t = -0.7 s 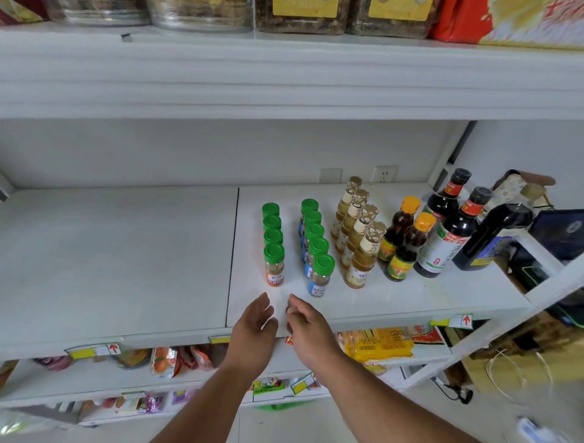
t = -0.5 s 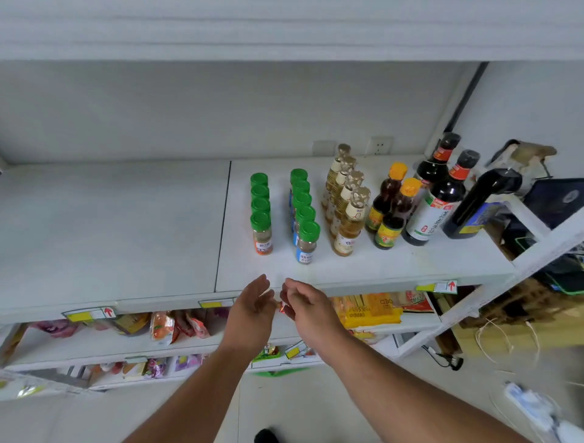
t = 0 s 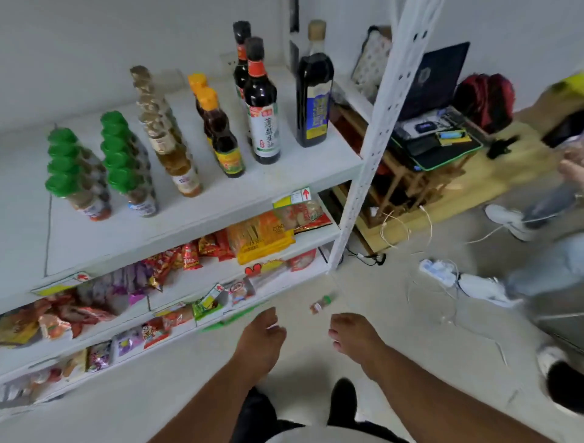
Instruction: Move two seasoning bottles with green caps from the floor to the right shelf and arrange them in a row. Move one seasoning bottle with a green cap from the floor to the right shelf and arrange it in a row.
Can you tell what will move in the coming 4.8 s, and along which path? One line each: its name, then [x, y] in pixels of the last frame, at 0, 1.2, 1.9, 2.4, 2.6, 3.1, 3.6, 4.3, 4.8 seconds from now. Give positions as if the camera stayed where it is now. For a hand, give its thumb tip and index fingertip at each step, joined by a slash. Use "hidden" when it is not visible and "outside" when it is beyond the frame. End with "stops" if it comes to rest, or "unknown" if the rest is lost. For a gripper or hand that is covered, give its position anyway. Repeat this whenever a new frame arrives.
green-capped seasoning bottle with orange label: [321, 304] [321, 304] [321, 304] [325, 304] [335, 302] [359, 273] [318, 271] [157, 268] [124, 241]
left hand: [284, 329]/[277, 310] [327, 307]/[320, 297] [318, 309]/[313, 298] [312, 310]/[307, 299] [319, 309]/[313, 298] [342, 296]/[329, 279] [295, 302]/[273, 283] [152, 314]/[130, 294] [119, 282]/[96, 265]
right hand: [332, 325]/[328, 327] [348, 312]/[348, 310] [328, 305]/[329, 312] [319, 305]/[323, 310] [328, 305]/[329, 309] [349, 282]/[349, 285] [310, 284]/[314, 277] [148, 289]/[159, 274] [116, 259]/[130, 244]

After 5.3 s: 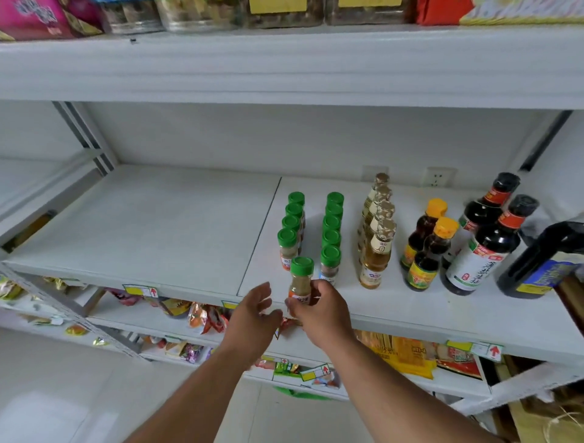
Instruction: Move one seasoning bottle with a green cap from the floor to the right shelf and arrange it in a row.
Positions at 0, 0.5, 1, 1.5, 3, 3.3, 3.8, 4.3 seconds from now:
green-capped seasoning bottle with orange label: [299, 285] [284, 271] [284, 276] [285, 276] [286, 267] stops
left hand: [277, 310]/[267, 281] [253, 293]/[251, 269] [260, 294]/[260, 269] [267, 308]/[273, 278] [275, 299]/[282, 270] [274, 297]/[282, 269] [276, 296]/[282, 267] [273, 305]/[278, 278]
right hand: [286, 298]/[300, 290] [268, 282]/[286, 276] [266, 288]/[289, 278] [286, 306]/[288, 281] [283, 298]/[286, 272] [283, 297]/[286, 270] [284, 294]/[290, 266] [298, 305]/[308, 279]

